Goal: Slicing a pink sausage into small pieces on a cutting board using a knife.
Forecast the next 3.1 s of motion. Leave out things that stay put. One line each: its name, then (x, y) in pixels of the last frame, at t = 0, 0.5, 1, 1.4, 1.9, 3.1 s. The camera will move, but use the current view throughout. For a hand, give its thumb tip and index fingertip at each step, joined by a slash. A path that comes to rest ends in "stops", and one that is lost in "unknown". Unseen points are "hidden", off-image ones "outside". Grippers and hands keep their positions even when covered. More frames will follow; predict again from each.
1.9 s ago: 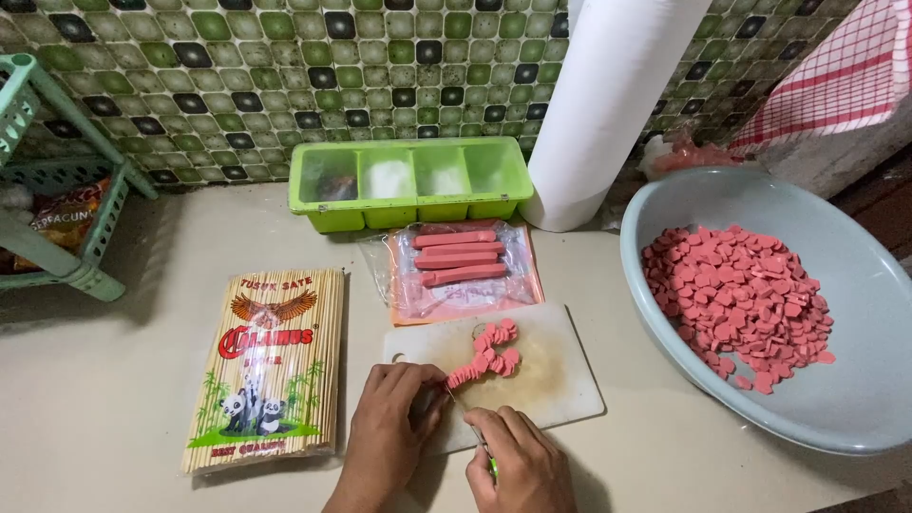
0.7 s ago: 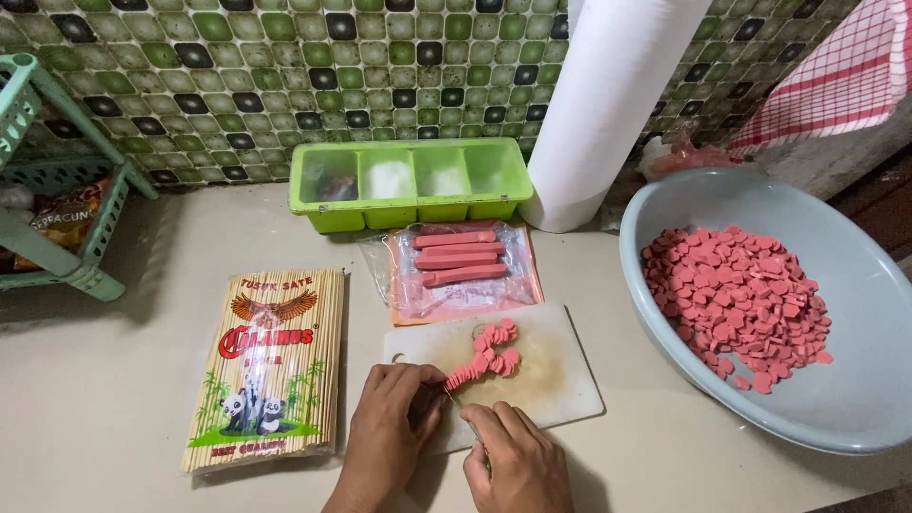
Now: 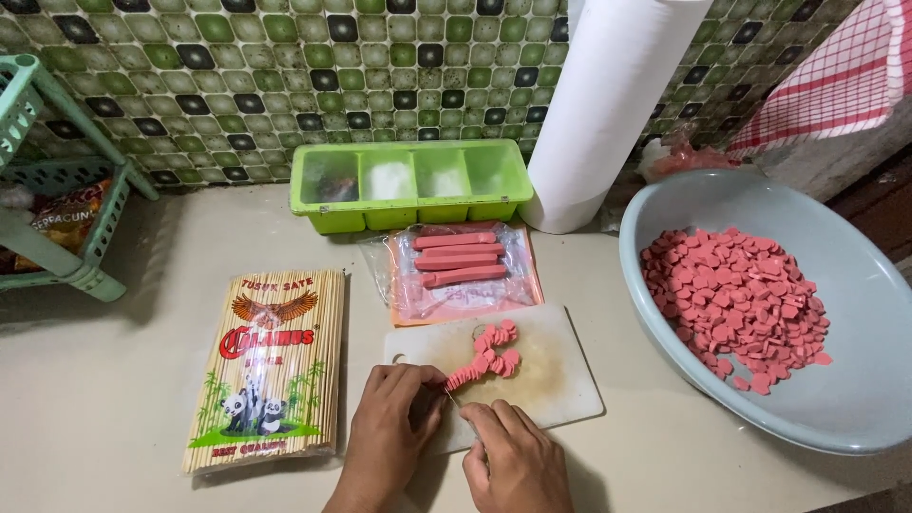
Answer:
white plastic cutting board: (496, 378) (496, 378) (496, 378) (496, 378) (495, 378) (481, 402)
small green-handled knife: (472, 425) (474, 425) (476, 426) (483, 430) (501, 424) (536, 409)
sliced pink sausage: (482, 362) (482, 363) (483, 363) (482, 363) (480, 362) (476, 382)
left hand: (441, 404)/(441, 383) (442, 402)/(434, 385) (438, 397)/(434, 386) (439, 397)/(438, 383) (374, 402)/(381, 326) (386, 386)/(390, 372)
right hand: (484, 447)/(464, 411) (483, 447)/(464, 410) (488, 448)/(467, 413) (499, 457)/(476, 426) (515, 443)/(491, 413) (548, 430)/(531, 394)

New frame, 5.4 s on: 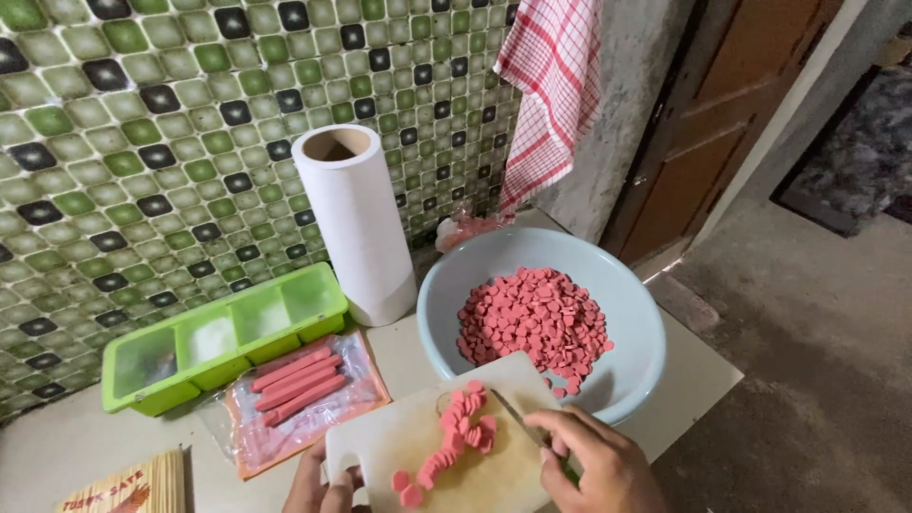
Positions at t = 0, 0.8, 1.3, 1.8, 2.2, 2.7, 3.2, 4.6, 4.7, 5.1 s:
small green-handled knife: (533, 432) (544, 390) (559, 378) (569, 376) (558, 409) (541, 413) (536, 418) (529, 411) (532, 424) (554, 448)
right hand: (551, 454)/(530, 423) (555, 407)/(533, 379) (569, 394)/(551, 368) (578, 395)/(558, 364) (568, 422)/(542, 396) (550, 424)/(526, 399) (544, 431)/(518, 407) (543, 431)/(518, 398) (550, 440)/(521, 410) (568, 459)/(539, 434)

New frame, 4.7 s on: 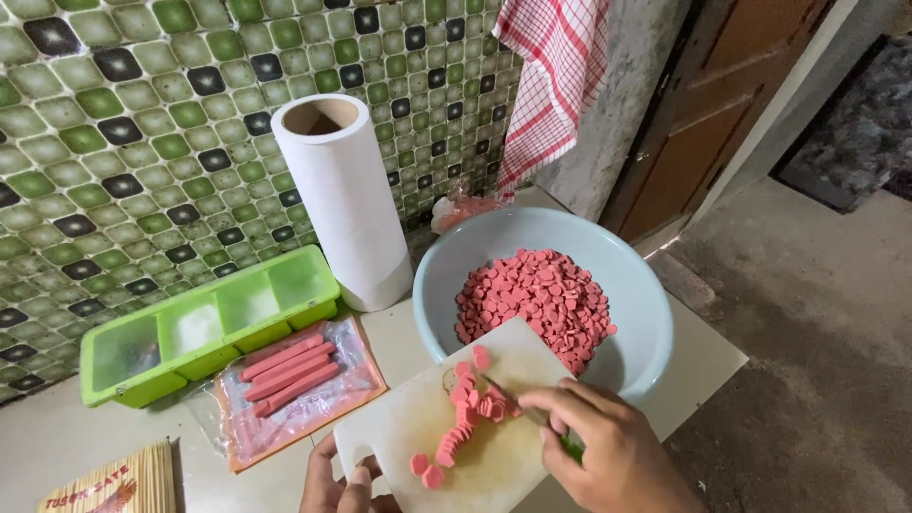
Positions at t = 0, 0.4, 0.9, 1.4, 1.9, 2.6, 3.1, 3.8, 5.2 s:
small green-handled knife: (534, 413) (558, 438) (552, 401) (571, 350) (565, 447) (565, 429) (579, 384) (565, 424) (574, 385)
sliced pink sausage: (465, 416) (459, 412) (461, 410) (460, 403) (457, 397) (456, 399) (457, 403) (462, 402) hidden
left hand: (363, 464)/(357, 435) (357, 463)/(354, 433) (358, 462)/(356, 428) (362, 453)/(357, 421) (360, 448)/(359, 415) (361, 449)/(356, 417) (362, 452)/(355, 421) (367, 451)/(363, 419) unknown
right hand: (553, 430)/(523, 399) (571, 449)/(541, 424) (564, 420)/(539, 390) (579, 372)/(562, 341) (585, 459)/(555, 436) (580, 441)/(555, 423) (592, 403)/(570, 377) (579, 438)/(550, 414) (586, 401)/(565, 377)

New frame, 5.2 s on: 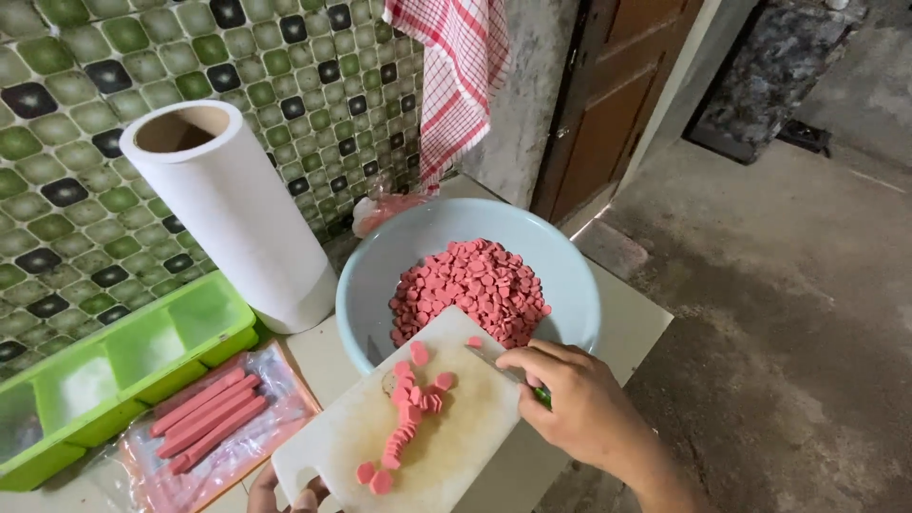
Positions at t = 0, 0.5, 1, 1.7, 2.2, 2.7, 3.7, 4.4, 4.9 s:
small green-handled knife: (513, 375) (526, 359) (512, 384) (475, 383) (490, 372) (496, 359) (504, 396) (499, 417) (490, 378)
right hand: (526, 389)/(503, 368) (533, 376)/(512, 355) (524, 396)/(500, 372) (491, 392)/(459, 376) (498, 382)/(474, 364) (506, 373)/(482, 348) (513, 418)/(489, 388) (514, 426)/(484, 408) (503, 392)/(478, 373)

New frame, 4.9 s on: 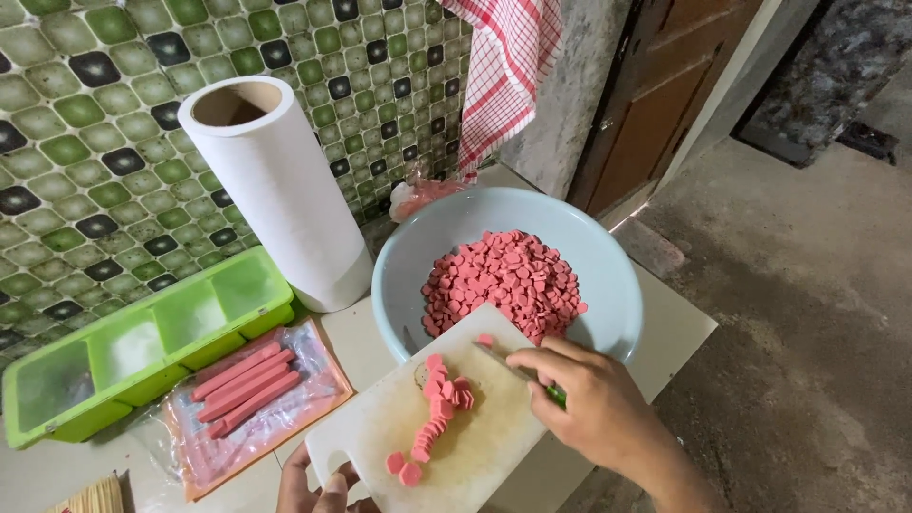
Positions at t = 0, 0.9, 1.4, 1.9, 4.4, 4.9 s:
small green-handled knife: (523, 372) (525, 360) (517, 450) (526, 417) (503, 398) (522, 377)
right hand: (536, 387)/(512, 366) (536, 376)/(511, 353) (539, 457)/(499, 435) (540, 424)/(508, 400) (520, 408)/(491, 388) (533, 390)/(509, 369)

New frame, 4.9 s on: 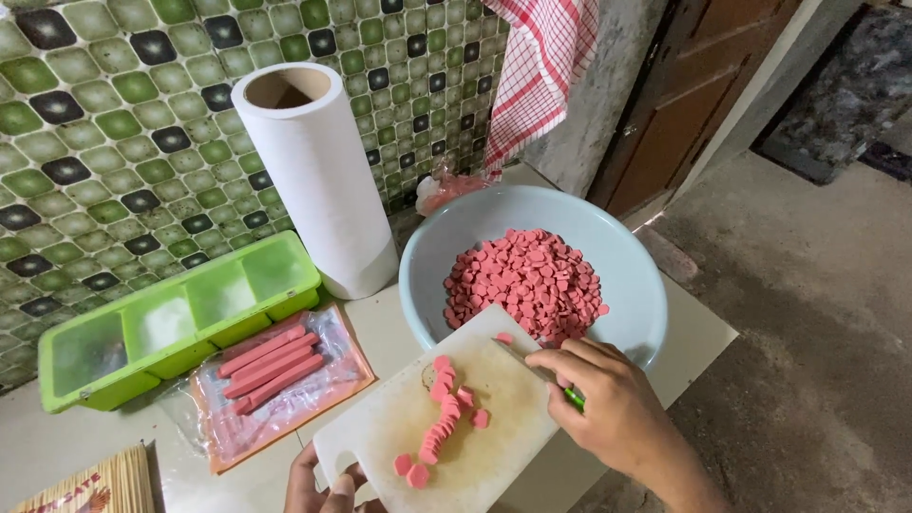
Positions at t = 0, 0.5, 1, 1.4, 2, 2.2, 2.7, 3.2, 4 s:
white plastic cutting board: (443, 418) (457, 415) (469, 415) (476, 417) (470, 412) stops
small green-handled knife: (544, 373) (578, 360) (570, 436) (565, 432) (557, 386) (553, 362) (559, 331) (558, 425) (551, 434)
sliced pink sausage: (446, 413) (458, 411) (469, 412) (476, 414) (470, 409) (464, 410) stops
left hand: (346, 472)/(333, 440) (362, 466)/(348, 433) (369, 464)/(360, 430) (376, 466)/(368, 427) (369, 463)/(360, 428) stops
right hand: (556, 387)/(532, 364) (588, 377)/(567, 348) (583, 444)/(555, 422) (575, 439)/(546, 418) (571, 394)/(539, 372) (569, 375)/(541, 356) (571, 345)/(547, 324) (572, 434)/(541, 414) (562, 437)/(534, 427)

